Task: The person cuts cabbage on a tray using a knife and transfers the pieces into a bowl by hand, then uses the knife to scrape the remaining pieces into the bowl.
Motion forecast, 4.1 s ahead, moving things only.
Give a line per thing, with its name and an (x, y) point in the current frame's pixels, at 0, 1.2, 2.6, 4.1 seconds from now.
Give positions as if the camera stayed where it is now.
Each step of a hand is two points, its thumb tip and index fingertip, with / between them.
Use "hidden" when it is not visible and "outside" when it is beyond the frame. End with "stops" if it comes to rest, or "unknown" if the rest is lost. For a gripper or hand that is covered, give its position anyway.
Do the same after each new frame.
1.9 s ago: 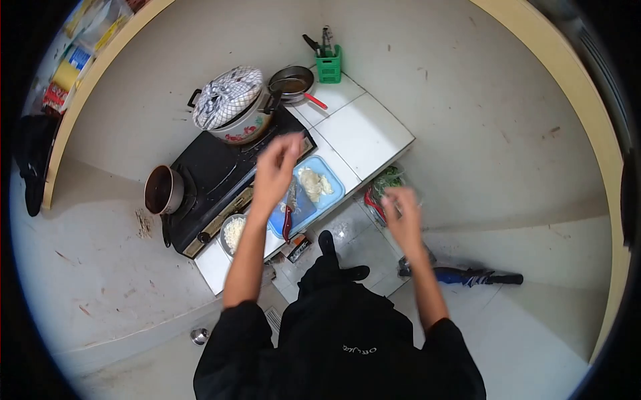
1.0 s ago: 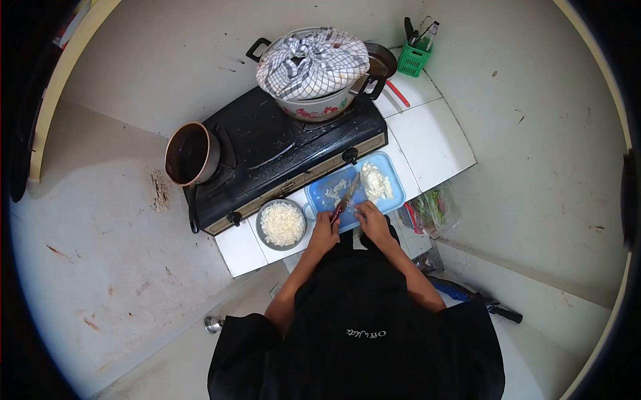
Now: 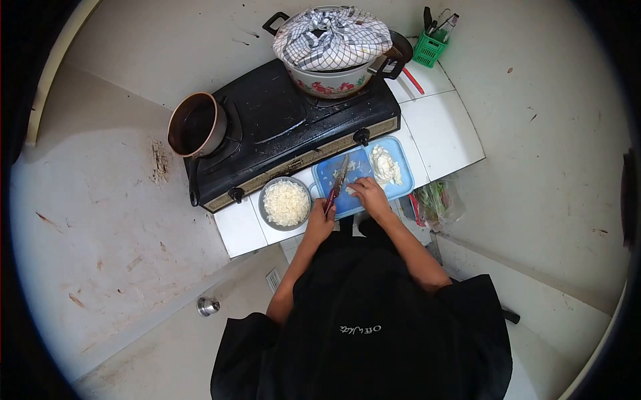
red-handled kitchen knife: (338, 184) (354, 199) (347, 196) (349, 194)
small white cabbage piece: (351, 190) (377, 174) (355, 184) (356, 184)
left hand: (334, 206)/(327, 202) (341, 219)/(339, 208) (342, 211)/(338, 207) (346, 211)/(341, 214)
right hand: (353, 196)/(349, 185) (374, 180)/(379, 172) (355, 189)/(355, 183) (357, 190)/(355, 183)

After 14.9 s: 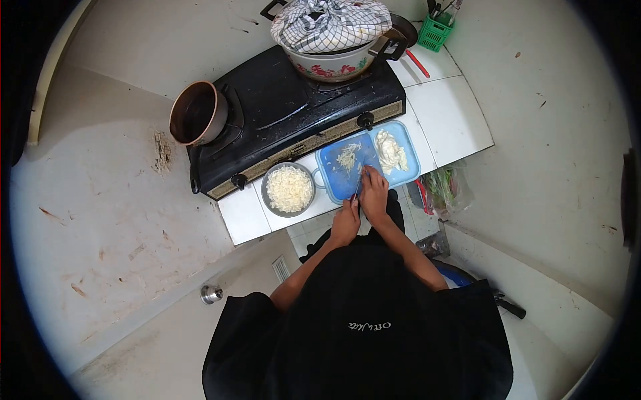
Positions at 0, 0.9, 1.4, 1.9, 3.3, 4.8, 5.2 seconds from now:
left hand: (355, 202)/(350, 204) (353, 198)/(348, 202) (363, 200)/(358, 206) stops

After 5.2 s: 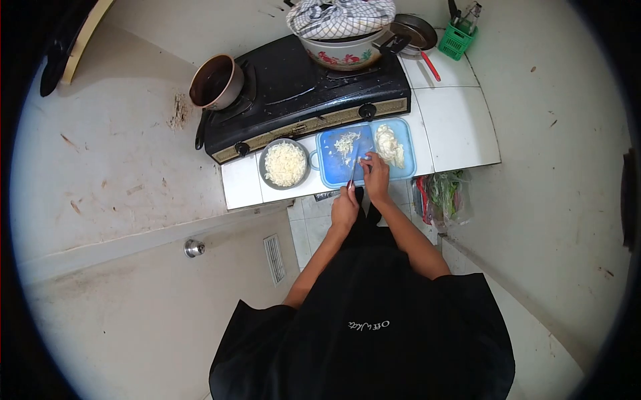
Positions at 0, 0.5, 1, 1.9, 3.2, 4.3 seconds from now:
red-handled kitchen knife: (355, 167) (356, 166) (355, 169) (356, 162) (346, 155) (345, 157)
left hand: (352, 187)/(348, 192) (352, 186)/(350, 190) (353, 189)/(349, 193) (354, 180)/(349, 185) (343, 171)/(340, 177) (337, 175)/(335, 180)
right hand: (364, 163)/(367, 154) (364, 163)/(368, 154) (363, 165)/(366, 152) (360, 175)/(365, 153) (352, 172)/(356, 155) (403, 158)/(409, 154)

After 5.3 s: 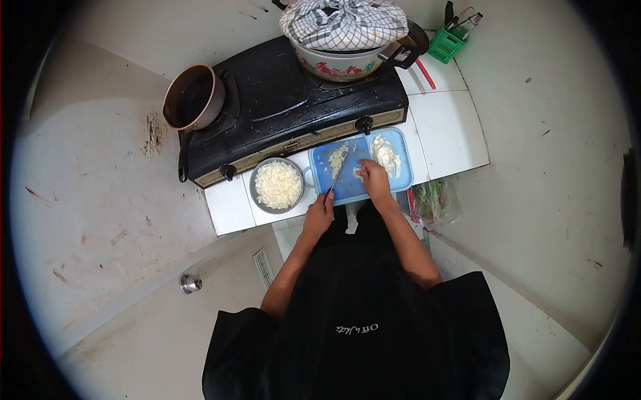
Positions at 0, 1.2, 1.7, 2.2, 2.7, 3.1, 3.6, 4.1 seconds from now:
red-handled kitchen knife: (337, 176) (348, 187) (349, 185) (348, 189) (349, 188) (351, 181) stops
left hand: (332, 195)/(329, 200) (342, 201)/(336, 205) (340, 201)/(335, 205) (338, 206)/(332, 208) (338, 206)/(334, 207) (343, 198)/(338, 199) stops
right hand: (359, 173)/(358, 163) (361, 180)/(363, 172) (361, 181)/(361, 177) stops

